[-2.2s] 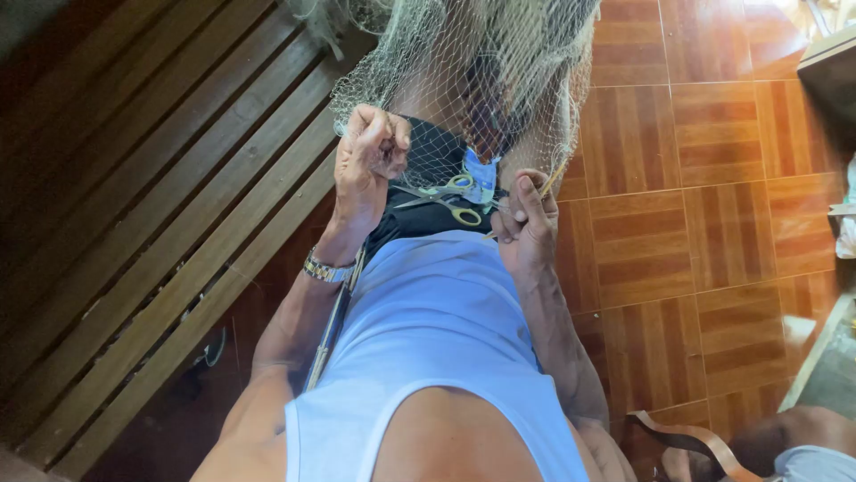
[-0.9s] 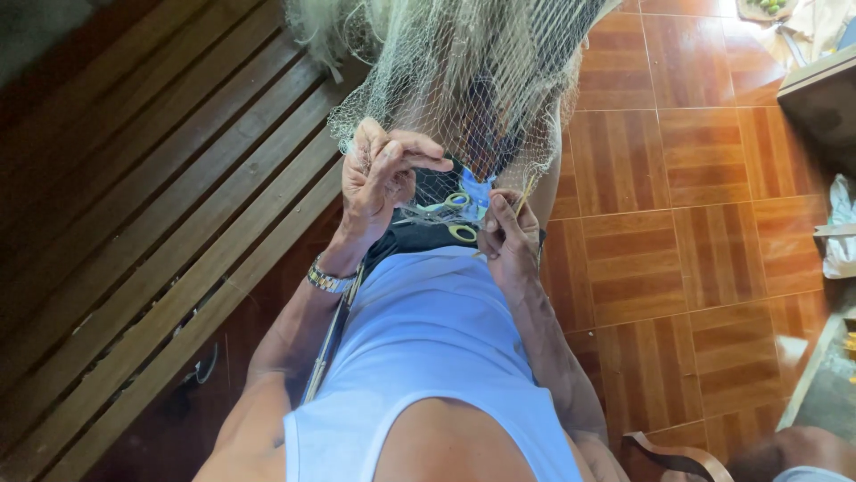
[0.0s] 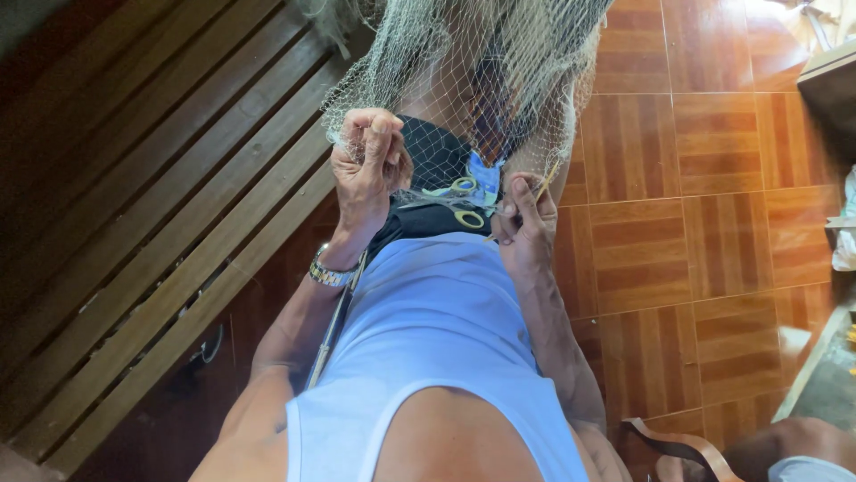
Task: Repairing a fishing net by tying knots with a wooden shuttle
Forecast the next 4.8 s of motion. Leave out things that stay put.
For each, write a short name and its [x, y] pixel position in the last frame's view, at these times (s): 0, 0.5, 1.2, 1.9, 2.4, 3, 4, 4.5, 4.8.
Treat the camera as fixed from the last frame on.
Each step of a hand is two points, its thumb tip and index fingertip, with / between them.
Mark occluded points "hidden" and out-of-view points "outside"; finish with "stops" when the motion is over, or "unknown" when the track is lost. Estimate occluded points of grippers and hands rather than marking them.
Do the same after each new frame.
white mesh fishing net: [468, 87] [467, 89] [465, 82] [471, 84] [466, 82] [452, 69] stops
left hand: [379, 124]/[396, 127] [373, 125]/[392, 131] [373, 128]/[388, 134] [382, 117]/[389, 130] [366, 128]/[380, 140] [337, 133]/[359, 143] [343, 128]/[360, 137] stops

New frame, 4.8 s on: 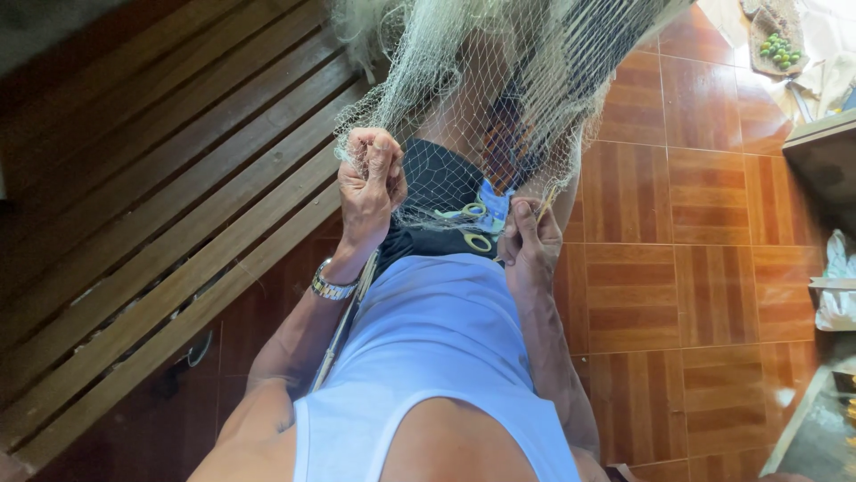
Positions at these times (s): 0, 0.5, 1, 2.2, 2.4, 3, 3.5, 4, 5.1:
white mesh fishing net: [487, 100] [485, 104] [487, 105] [494, 96] [495, 95] stops
left hand: [379, 140]/[394, 152] [377, 147]/[394, 155] [379, 146]/[395, 151] [421, 161]/[428, 145] [418, 161]/[433, 170] [415, 158]/[426, 169] [417, 140]/[434, 137] [436, 137]/[444, 130] [430, 140]/[435, 120]
right hand: [524, 206]/[516, 200] [524, 206]/[516, 199] [525, 205]/[517, 198] [511, 208]/[504, 204] [509, 209]/[504, 205] [509, 209]/[503, 204] [508, 212]/[501, 208] [510, 211]/[505, 207] [518, 209]/[513, 207]

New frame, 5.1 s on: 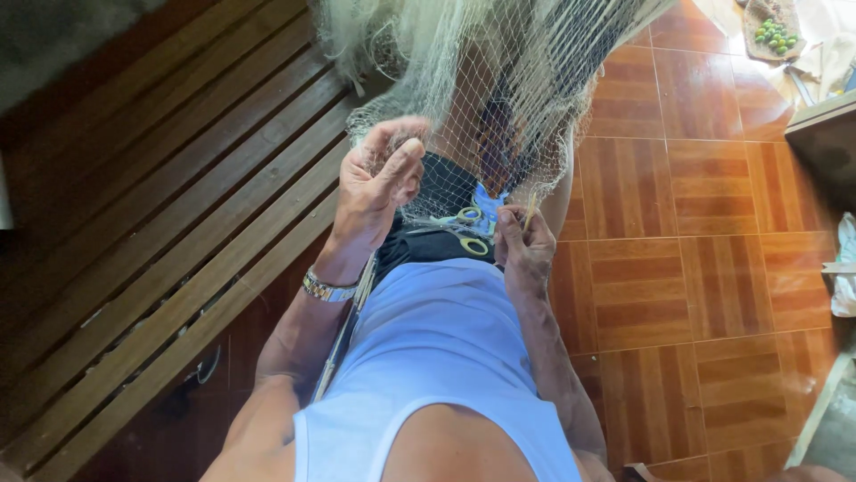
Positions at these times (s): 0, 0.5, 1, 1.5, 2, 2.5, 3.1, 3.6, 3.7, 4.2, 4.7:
white mesh fishing net: [475, 94] [468, 93] [450, 88] [450, 76] [456, 58] [453, 50] [457, 42] [483, 36] [489, 39] [495, 49] [502, 51]
wooden netting shuttle: [528, 214] [524, 216] [546, 199] [546, 196] [501, 158] [496, 141] [494, 147] [469, 136] [483, 136] [470, 151] [516, 133]
left hand: [411, 149]/[415, 128] [399, 143]/[404, 138] [400, 150]/[405, 145] [397, 150]/[401, 150] [400, 149]/[406, 149] [405, 151]/[411, 149] [416, 142]/[424, 141] [419, 143]/[437, 129] [366, 138]/[406, 133] [419, 150]/[413, 107] [497, 143]/[486, 144]
right hand: [507, 211]/[503, 210] [502, 214]/[498, 211] [561, 217]/[533, 207] [544, 216]/[526, 199] [520, 171]/[507, 143] [516, 152]/[509, 132] [505, 154]/[501, 127] [500, 138]/[481, 122] [516, 137]/[495, 122] [499, 142]/[485, 136] [505, 140]/[507, 108]

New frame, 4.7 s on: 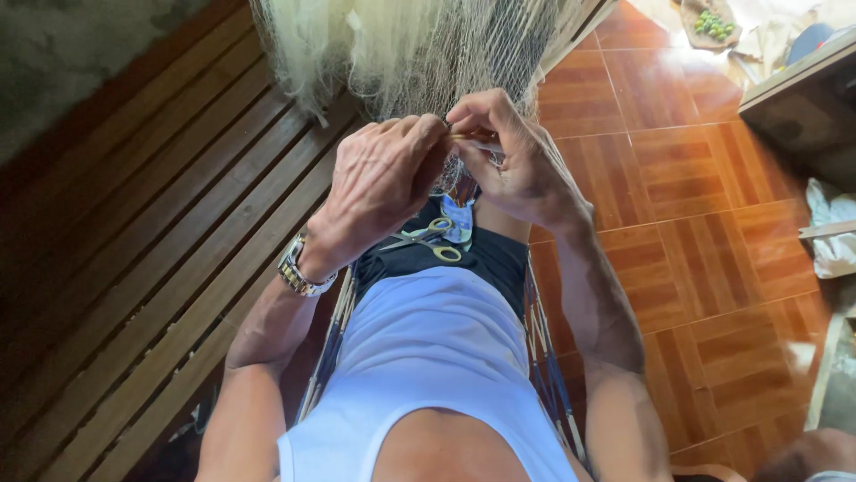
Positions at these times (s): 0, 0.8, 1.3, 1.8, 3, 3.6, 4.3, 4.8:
white mesh fishing net: [435, 64] [432, 77] [430, 74] [422, 70] [428, 92] [428, 96] [416, 98] [413, 98]
wooden netting shuttle: [461, 137] [438, 128] [448, 141] [428, 181] [379, 146] [369, 141] [360, 161] [413, 196]
left hand: [445, 148]/[436, 150] [414, 129]/[426, 129] [415, 182]/[426, 155] [397, 203]/[402, 197] [428, 161]/[432, 169] [419, 153]/[423, 160] [387, 155]/[400, 147] [448, 194]/[457, 186]
right hand: [452, 145]/[447, 115] [501, 166]/[491, 158] [506, 154]/[495, 151] [479, 153]/[472, 146] [465, 205]/[451, 199] [481, 200]/[467, 195] [472, 206]/[473, 201] [443, 208]/[442, 209]

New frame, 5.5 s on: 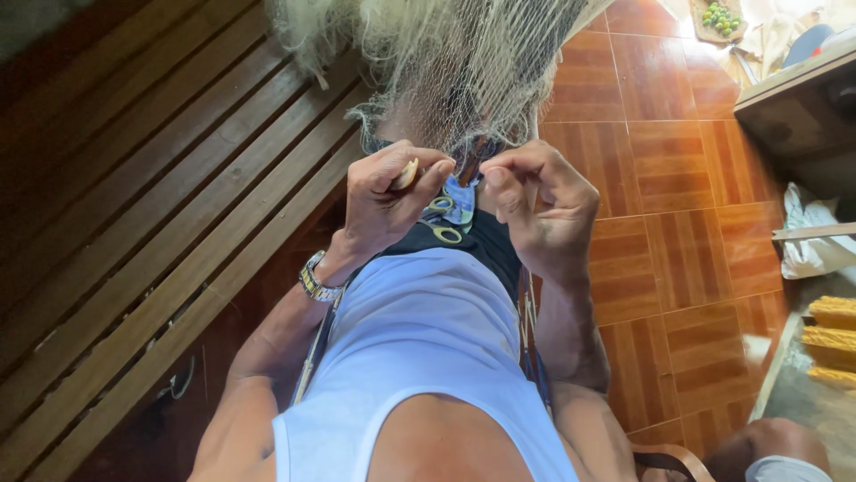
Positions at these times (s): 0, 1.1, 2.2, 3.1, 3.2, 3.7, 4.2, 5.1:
white mesh fishing net: [441, 70] [445, 64] [451, 61] [448, 71] [447, 67] [456, 48] [456, 47] [450, 76]
wooden netting shuttle: [405, 174] [418, 173] [402, 171] [417, 190] [409, 188] [393, 186] [376, 187] [379, 168]
left hand: [450, 164]/[453, 164] [448, 164]/[453, 166] [446, 164]/[451, 174] [447, 170]/[446, 172] [444, 168]/[444, 172] [436, 167]/[439, 171] [418, 159]/[426, 159] [415, 161]/[420, 169]
right hand: [491, 170]/[487, 170] [457, 162]/[448, 146] [464, 154]/[453, 152] [462, 167]/[460, 171] [459, 170]/[456, 173] [450, 139]/[436, 147] [439, 146]/[424, 146] [433, 166]/[429, 161]

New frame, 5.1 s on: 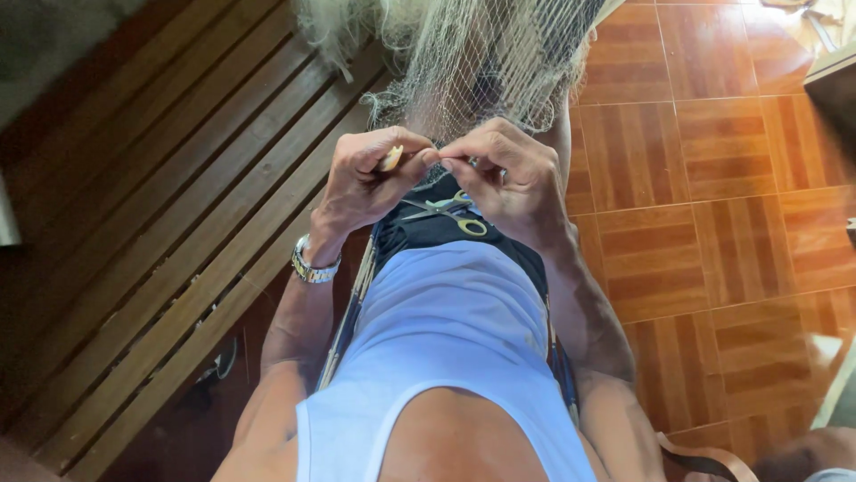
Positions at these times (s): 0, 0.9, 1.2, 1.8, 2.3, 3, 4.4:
white mesh fishing net: [461, 60] [468, 41] [474, 44] [471, 50] [465, 43] [455, 47] [457, 69]
wooden netting shuttle: [391, 159] [372, 174] [376, 170] [374, 169] [380, 177] [388, 203] hidden
left hand: [427, 150]/[432, 159] [422, 155]/[430, 158] [425, 150]/[432, 155] [427, 149]/[432, 156] [408, 157]/[421, 127] [421, 185]/[437, 171] [453, 229]/[467, 180]
right hand: [445, 156]/[440, 151] [457, 146]/[455, 123] [456, 143]/[457, 121] [448, 138]/[446, 133] [454, 131]/[454, 134] [461, 117]/[460, 120] [470, 220]/[434, 212]

